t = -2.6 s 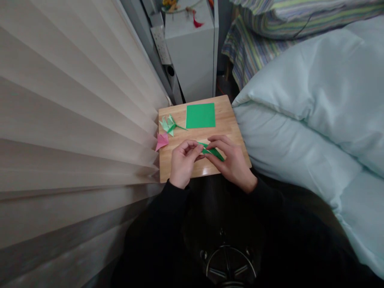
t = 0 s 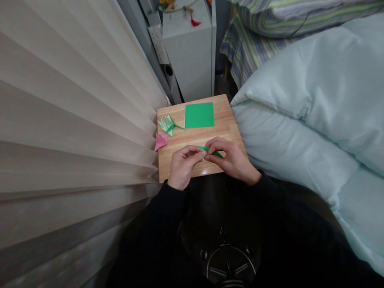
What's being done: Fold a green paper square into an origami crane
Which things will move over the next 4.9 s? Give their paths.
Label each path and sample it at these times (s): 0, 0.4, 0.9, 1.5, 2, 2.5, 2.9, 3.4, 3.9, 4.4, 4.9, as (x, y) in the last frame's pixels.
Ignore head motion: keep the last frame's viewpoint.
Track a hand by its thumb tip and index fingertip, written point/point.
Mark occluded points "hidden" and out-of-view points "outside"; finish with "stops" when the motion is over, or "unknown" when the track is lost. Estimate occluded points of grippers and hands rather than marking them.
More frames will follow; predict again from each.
partly folded green paper crane: (211, 151) (210, 152) (209, 154) (208, 154) (209, 160) (210, 159) (209, 163) (205, 154) (203, 151) (202, 150) (202, 146)
left hand: (208, 153)/(202, 153) (205, 151)/(200, 151) (197, 145)/(192, 147) (206, 151)/(203, 150) (205, 149)/(204, 151) (208, 151)/(204, 151) (205, 149)/(202, 153) (201, 146)/(194, 144) (203, 149)/(197, 146) (202, 147)/(197, 145) (187, 139)/(191, 139)
right hand: (204, 157)/(209, 160) (204, 158)/(209, 161) (204, 159)/(210, 162) (204, 157)/(209, 161) (204, 156)/(206, 159) (204, 153)/(208, 159) (203, 157)/(206, 162) (202, 159)/(201, 150) (201, 159)/(205, 156) (201, 158)/(209, 148) (205, 147)/(209, 148)

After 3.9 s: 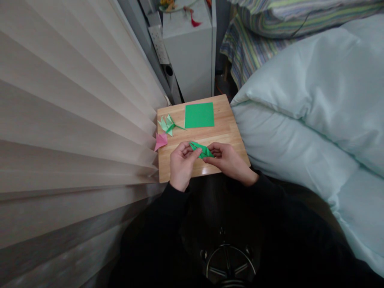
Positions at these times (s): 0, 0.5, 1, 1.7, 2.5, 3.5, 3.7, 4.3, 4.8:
partly folded green paper crane: (203, 151) (202, 150) (202, 146) (204, 156) (216, 139) (204, 149) stops
left hand: (204, 149)/(197, 146) (203, 147)/(197, 145) (188, 138)/(192, 139) (211, 158)/(203, 143) (205, 146)/(187, 124) (202, 152)/(201, 148) (209, 156)/(204, 148) (205, 150)/(204, 150) (206, 151)/(199, 143)
right hand: (202, 159)/(205, 156) (201, 158)/(209, 148) (205, 147)/(210, 148) (207, 161)/(207, 141) (210, 144)/(217, 142) (203, 158)/(203, 158) (205, 151)/(209, 154) (204, 156)/(204, 153) (206, 151)/(210, 154)

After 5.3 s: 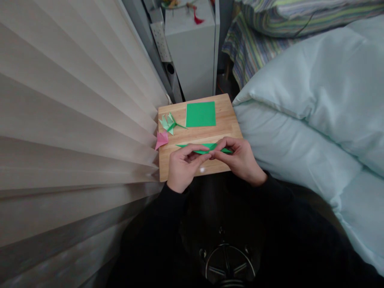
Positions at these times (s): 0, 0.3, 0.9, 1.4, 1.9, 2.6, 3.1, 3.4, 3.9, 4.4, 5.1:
partly folded green paper crane: (206, 148) (206, 146) (206, 146) (206, 146) (206, 142) (203, 140) (204, 142) (204, 142) (201, 140) (205, 139) (210, 149)
left hand: (215, 156)/(209, 151) (212, 153)/(206, 148) (210, 151)/(203, 147) (211, 151)/(204, 146) (209, 145)/(208, 141) (207, 145)/(205, 143) (210, 147)/(208, 146) (210, 147)/(206, 144) (208, 145)/(210, 138) (209, 142)/(191, 123) (217, 154)/(214, 152)
right hand: (208, 153)/(214, 155) (208, 154)/(217, 152) (209, 155)/(216, 154) (208, 155)/(219, 153) (210, 147)/(222, 136) (209, 147)/(216, 147) (211, 152)/(220, 151) (214, 147)/(225, 143) (212, 144)/(216, 147) (216, 139)/(221, 145) (212, 150)/(217, 151)

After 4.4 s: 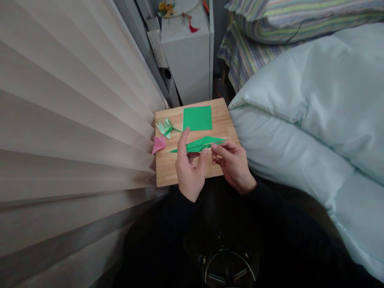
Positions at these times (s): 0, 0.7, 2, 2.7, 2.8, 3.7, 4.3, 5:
partly folded green paper crane: (201, 144) (206, 154) (205, 155) (205, 155) (205, 155) (212, 144) (210, 150) (205, 148)
left hand: (205, 147)/(187, 128) (213, 158)/(210, 157) (214, 158)/(211, 155) (217, 161)/(206, 151) (217, 162)/(208, 154) (203, 153)/(198, 148) (211, 153)/(210, 152) (200, 155)/(197, 153)
right hand: (211, 145)/(217, 150) (207, 155)/(213, 156) (213, 142)/(214, 149) (209, 150)/(215, 155) (208, 151)/(215, 156) (220, 139)/(224, 137) (206, 151)/(214, 143) (202, 159)/(204, 156)

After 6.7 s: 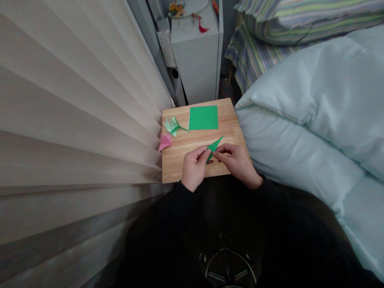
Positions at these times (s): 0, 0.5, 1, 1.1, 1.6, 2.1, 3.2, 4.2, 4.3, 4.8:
partly folded green paper crane: (213, 149) (207, 151) (206, 148) (205, 149) (205, 151) (205, 152) (209, 153) (212, 157) (212, 157) (209, 148)
left hand: (214, 148)/(215, 151) (212, 153)/(205, 149) (207, 148)/(201, 144) (207, 150)/(201, 146) (207, 151)/(202, 149) (207, 146)/(206, 151) (213, 151)/(212, 155) (216, 149)/(216, 155) (216, 150)/(215, 155) (207, 143)/(206, 144)
right hand: (210, 152)/(214, 157) (208, 149)/(208, 148) (206, 146)/(207, 145) (206, 147)/(207, 146) (207, 151)/(211, 150) (208, 149)/(211, 150) (211, 149)/(211, 148) (213, 148)/(214, 142) (212, 146)/(214, 142) (208, 144)/(212, 141)

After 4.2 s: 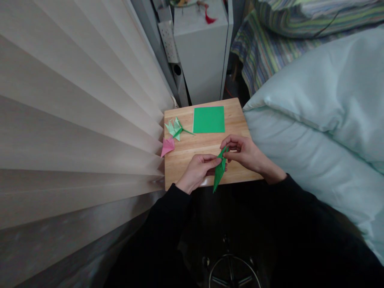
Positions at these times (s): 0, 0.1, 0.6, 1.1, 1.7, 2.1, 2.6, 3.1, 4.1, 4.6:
partly folded green paper crane: (220, 166) (220, 166) (217, 157) (215, 150) (217, 158) (218, 158) (216, 156) (216, 154) stops
left hand: (226, 160)/(225, 164) (226, 160)/(224, 164) (215, 151)/(213, 151) (217, 151)/(211, 152) (214, 156)/(212, 155) (216, 155)/(212, 155) (211, 150)/(206, 149) (211, 150)/(207, 151) (212, 150)/(209, 151) (212, 150)/(211, 151)
right hand: (221, 157)/(223, 150) (221, 155)/(223, 150) (216, 152)/(221, 149) (215, 155)/(214, 153) (218, 159)/(218, 160) (218, 159)/(218, 161) (214, 157)/(217, 159) (215, 156)/(217, 159) (213, 154)/(214, 159) (212, 155)/(214, 160)

